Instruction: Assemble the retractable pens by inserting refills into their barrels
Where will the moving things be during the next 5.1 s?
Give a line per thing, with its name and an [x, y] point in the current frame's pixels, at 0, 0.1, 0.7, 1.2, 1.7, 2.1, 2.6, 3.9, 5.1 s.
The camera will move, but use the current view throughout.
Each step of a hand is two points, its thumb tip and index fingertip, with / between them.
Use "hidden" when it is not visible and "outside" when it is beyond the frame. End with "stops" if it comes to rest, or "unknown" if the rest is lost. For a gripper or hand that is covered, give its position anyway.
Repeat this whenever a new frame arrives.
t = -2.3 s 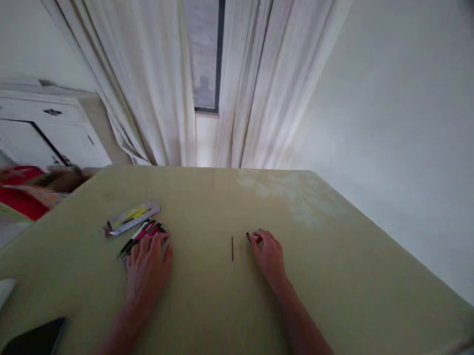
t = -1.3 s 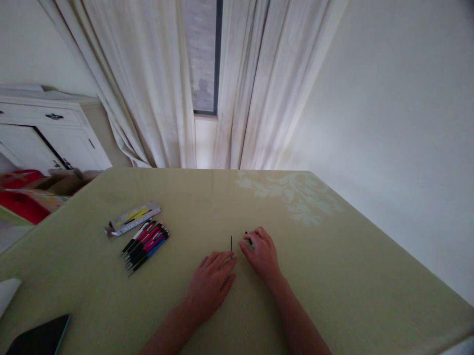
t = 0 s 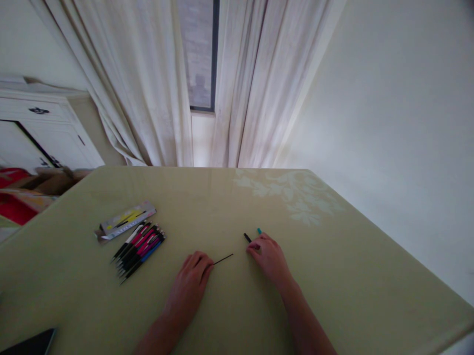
teal pen barrel: [260, 232] [260, 232] [260, 232] [260, 232] [260, 232] [260, 232] [260, 232] [260, 232] [230, 252]
black pen grip section: [248, 238] [248, 238] [248, 238] [248, 238] [248, 238] [248, 238] [251, 239] [218, 263] [197, 267]
thin pen refill: [223, 259] [224, 260] [221, 261] [221, 261] [223, 263] [225, 268] [224, 261] [203, 256] [207, 258]
left hand: [210, 263]/[214, 267] [210, 263]/[215, 268] [207, 263]/[208, 268] [207, 263]/[208, 269] [208, 263]/[209, 268] [212, 265]/[215, 266] [209, 262]/[215, 264] [207, 256]/[210, 257] [212, 258]/[213, 258]
right hand: [251, 249]/[249, 249] [251, 249]/[248, 250] [243, 259]/[242, 259] [243, 259]/[241, 260] [241, 263]/[239, 263] [239, 269]/[239, 269] [251, 242]/[249, 236] [217, 266]/[218, 264] [229, 252]/[228, 252]

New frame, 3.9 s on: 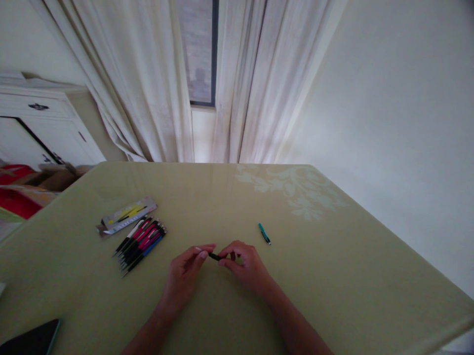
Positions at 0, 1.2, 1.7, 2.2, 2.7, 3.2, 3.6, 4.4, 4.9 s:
teal pen barrel: [264, 234] [229, 247] [225, 257] [228, 253] stops
black pen grip section: [218, 257] [197, 261] [203, 264] [206, 257] [208, 258] stops
left hand: [207, 251]/[211, 252] [212, 253]/[214, 253] [217, 258]/[214, 259] [214, 257]/[215, 250] [215, 258]/[217, 255] [216, 260]/[218, 256] stops
right hand: [218, 260]/[219, 259] [230, 247]/[229, 246] [225, 256]/[223, 256] [226, 254]/[226, 251] [226, 256]/[226, 253] [224, 257]/[223, 255] [224, 257]/[221, 254] [225, 257]/[224, 255] [227, 256]/[226, 256]

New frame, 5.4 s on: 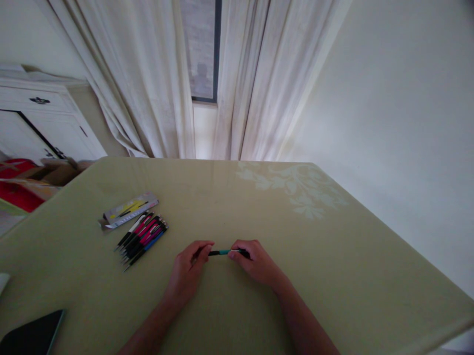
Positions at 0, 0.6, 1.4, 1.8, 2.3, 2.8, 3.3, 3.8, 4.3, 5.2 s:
teal pen barrel: [232, 251] [234, 250] [235, 248] [237, 247] [239, 248] [239, 247] [239, 246] [238, 247] [293, 221] [284, 230]
black pen grip section: [213, 253] [214, 248] [217, 247] [218, 246] [219, 247] [220, 248] [220, 251] [220, 251] [280, 211] [278, 215]
blue pen barrel: [153, 241] [153, 241] [153, 241] [153, 241] [153, 241] [153, 241] [153, 241] [153, 241] [153, 241] [221, 259]
black pen grip section: [136, 257] [136, 257] [136, 257] [136, 257] [136, 257] [136, 257] [136, 257] [136, 257] [163, 259] [206, 263]
left hand: [210, 247]/[214, 244] [213, 250]/[211, 242] [210, 246]/[211, 242] [212, 248]/[211, 239] [210, 244]/[213, 245] [212, 247]/[215, 251] [215, 254]/[214, 253] [216, 254]/[215, 254] [159, 238]/[159, 228] [216, 260]/[219, 259]
right hand: [228, 253]/[231, 260] [231, 250]/[233, 259] [232, 248]/[234, 257] [234, 247]/[236, 256] [235, 245]/[238, 257] [235, 245]/[240, 255] [235, 241]/[244, 252] [234, 239]/[244, 250] [291, 217]/[292, 223] [222, 258]/[220, 257]

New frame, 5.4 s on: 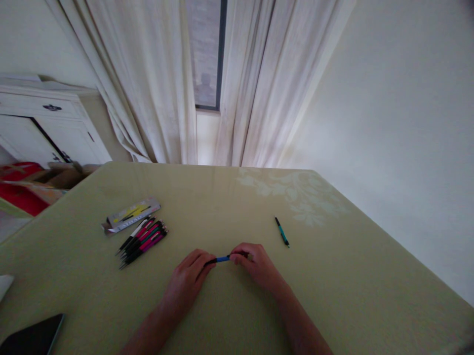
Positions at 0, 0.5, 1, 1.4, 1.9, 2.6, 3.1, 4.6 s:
blue pen barrel: [228, 257] [227, 260] [229, 258] [228, 259] [229, 259] [248, 239] [259, 231] [259, 231]
black pen grip section: [210, 262] [210, 262] [210, 262] [211, 263] [212, 264] [207, 255] hidden [200, 263]
thin pen refill: hidden hidden hidden hidden hidden [213, 252] [218, 260] [229, 246]
right hand: [230, 255]/[229, 259] [228, 259]/[225, 261] [228, 258]/[225, 259] [227, 258]/[225, 260] [227, 259]/[225, 259] [247, 242]/[245, 237] [223, 259]/[222, 262] [246, 240]/[245, 240]

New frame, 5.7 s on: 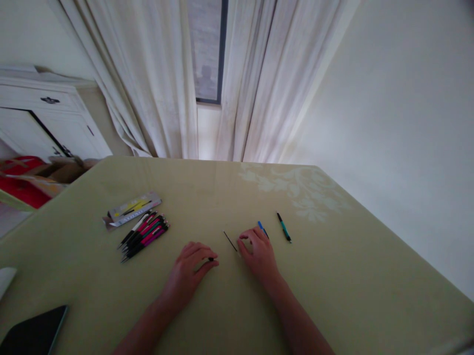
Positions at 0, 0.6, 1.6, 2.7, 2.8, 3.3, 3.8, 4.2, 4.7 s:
black pen grip section: [210, 259] [245, 229] stops
thin pen refill: [230, 242] [230, 242] [230, 242] [226, 247] [224, 252] stops
left hand: [217, 260]/[217, 258] [201, 243]/[204, 239] [203, 266]/[221, 261] [227, 272]/[229, 268] [220, 264]/[224, 267] [209, 253]/[207, 258] [209, 254]/[207, 259] [210, 254]/[215, 255] [211, 254]/[214, 257]

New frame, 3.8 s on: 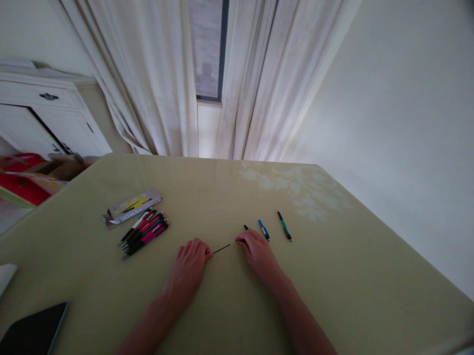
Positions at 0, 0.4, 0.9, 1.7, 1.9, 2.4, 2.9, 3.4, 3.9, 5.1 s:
blue pen barrel: [264, 230] [264, 230] [264, 230] [264, 230] [264, 230] [264, 230] [264, 230] [264, 230] [264, 230] [231, 250]
black pen grip section: [247, 228] [247, 228] [247, 228] [247, 228] [247, 228] [249, 231] [232, 242] [229, 245] [222, 255] [205, 257]
thin pen refill: [221, 248] [221, 248] [222, 248] [224, 247] [223, 250] [220, 249] [218, 246] [218, 248] [209, 248] [216, 253]
small pen spring: [237, 242] [237, 241] [233, 243] [233, 243] [230, 247] [227, 245] hidden hidden hidden hidden
left hand: [210, 252]/[207, 257] [210, 252]/[215, 253] [211, 252]/[214, 255] [211, 251]/[214, 255] [213, 253]/[216, 256] [213, 252]/[214, 254] [209, 250]/[212, 251] [210, 250]/[213, 251] stops
right hand: [240, 240]/[237, 243] [240, 239]/[237, 242] [237, 241]/[234, 245] [237, 242]/[235, 245] [233, 246]/[230, 249] [249, 235]/[245, 227] [237, 243]/[228, 240] [235, 245]/[226, 244] [219, 258]/[216, 255] [230, 250]/[226, 251]

